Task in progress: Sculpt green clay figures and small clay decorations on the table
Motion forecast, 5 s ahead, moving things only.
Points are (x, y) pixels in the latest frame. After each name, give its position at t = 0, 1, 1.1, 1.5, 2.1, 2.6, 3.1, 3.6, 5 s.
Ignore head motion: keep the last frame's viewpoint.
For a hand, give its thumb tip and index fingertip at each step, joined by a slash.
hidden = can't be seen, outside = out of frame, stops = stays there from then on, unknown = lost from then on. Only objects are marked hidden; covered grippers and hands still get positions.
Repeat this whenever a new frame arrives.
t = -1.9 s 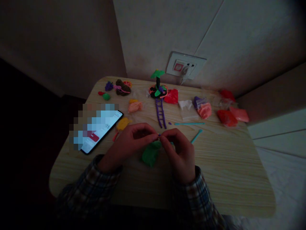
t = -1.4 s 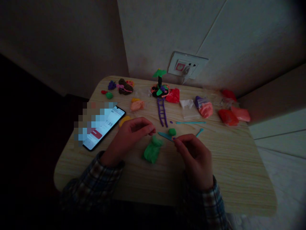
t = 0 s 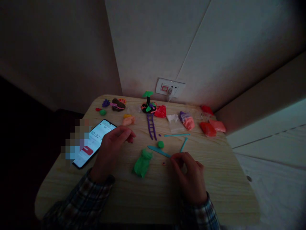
peach clay in clear wrapper: (129, 121) (129, 121) (129, 121) (129, 121) (128, 121) (129, 122) (151, 127) (151, 133) (151, 135)
left hand: (131, 131)/(133, 136) (139, 115)/(142, 113) (134, 113)/(137, 112) (117, 111)/(119, 109) (131, 123)/(133, 118) (133, 122)/(135, 119) (149, 127)/(152, 125) (155, 132)/(157, 131) (157, 134)/(154, 136)
right hand: (171, 160)/(171, 161) (180, 143)/(179, 144) (180, 143)/(179, 144) (180, 142)/(179, 144) (180, 143)/(179, 145) (181, 142)/(180, 144) (175, 137)/(172, 138) (162, 133)/(160, 136) (154, 136)/(154, 136)

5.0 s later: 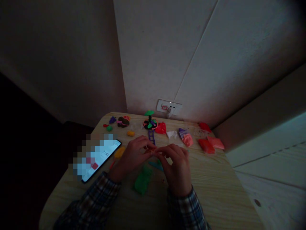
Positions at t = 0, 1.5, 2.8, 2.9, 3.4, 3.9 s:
peach clay in clear wrapper: (152, 152) (139, 139) (133, 138) stops
tiny peach clay piece: hidden (173, 152) (166, 152) (166, 153) (164, 155) (161, 152)
left hand: (158, 151)/(155, 152) (137, 139)/(141, 139) (153, 149)/(160, 148) (160, 157)/(165, 154) (164, 158)/(163, 159) (161, 152)/(161, 153)
right hand: (156, 152)/(155, 153) (176, 152)/(176, 152) (167, 157)/(168, 153) (166, 157)/(167, 154) (166, 157)/(169, 153) (168, 157)/(167, 153)

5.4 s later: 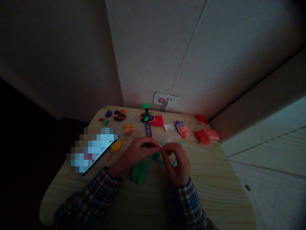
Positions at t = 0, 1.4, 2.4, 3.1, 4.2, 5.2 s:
tiny peach clay piece: (161, 148) (163, 147) (162, 148) (162, 152) (163, 154) (174, 146)
left hand: (160, 150)/(160, 151) (159, 147)/(155, 146) (160, 148)/(158, 150) (160, 153)/(162, 152) (161, 151)/(159, 154) (162, 171)/(162, 171)
right hand: (164, 150)/(162, 152) (168, 150)/(162, 149) (168, 151)/(162, 149) (163, 152)/(164, 148) (162, 153)/(161, 153) (176, 148)/(175, 149)

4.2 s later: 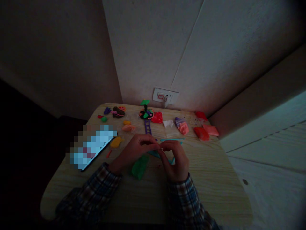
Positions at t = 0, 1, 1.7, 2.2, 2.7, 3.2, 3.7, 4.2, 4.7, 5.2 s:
tiny purple clay piece: (159, 167) hidden hidden hidden hidden (161, 144) (159, 141) (160, 145) stops
tiny peach clay piece: (162, 149) (173, 142) (174, 141) (173, 141) (173, 141) (171, 142) (165, 142) (163, 143) stops
left hand: (160, 147)/(158, 150) (161, 167)/(161, 166) (160, 164)/(161, 163) (162, 162)/(160, 162) (162, 162)/(159, 162) (161, 144)/(161, 146) (159, 142)/(158, 142) (161, 146)/(159, 147) (159, 142)/(158, 145) (160, 146)/(159, 144)
right hand: (161, 149)/(160, 149) (175, 144)/(174, 145) (176, 144)/(175, 144) (176, 144)/(174, 144) (175, 143)/(174, 144) (177, 143)/(175, 144) (169, 146)/(167, 146) (164, 146)/(164, 147) stops

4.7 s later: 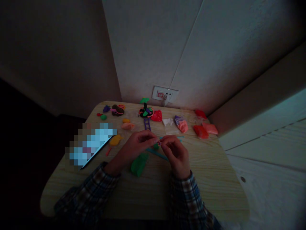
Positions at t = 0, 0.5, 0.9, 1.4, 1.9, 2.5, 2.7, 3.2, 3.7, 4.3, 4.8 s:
right hand: (162, 144)/(162, 147) (162, 144)/(162, 146) (165, 142)/(164, 145) (166, 141)/(165, 145) (168, 141)/(166, 144) (165, 141)/(164, 144) (167, 140)/(162, 142) (166, 142)/(162, 143) (163, 143)/(164, 144) stops

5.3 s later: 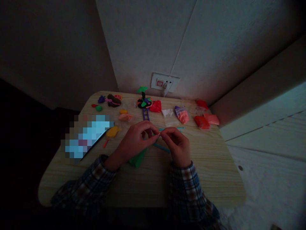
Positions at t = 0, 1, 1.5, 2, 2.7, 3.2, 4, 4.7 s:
tiny purple clay piece: (160, 133) (155, 153) (152, 153) stops
peach clay in clear wrapper: (125, 117) (125, 117) (128, 119) (130, 120) (132, 119) (144, 123) (145, 124) (146, 126)
short teal sculpting tool: hidden (177, 137) (187, 149) hidden hidden hidden hidden hidden
left hand: (158, 135)/(158, 136) (151, 127)/(150, 127) (135, 117)/(135, 116) (132, 125)/(133, 116) (136, 121)/(136, 118) (146, 123)/(144, 126) (147, 124)/(146, 128) (152, 125)/(146, 130)
right hand: (161, 134)/(162, 135) (156, 151)/(156, 153) (159, 148)/(158, 148) (166, 141)/(165, 143) (162, 133)/(160, 134) (155, 125)/(153, 126) (156, 127)/(154, 128) (157, 127)/(154, 130)

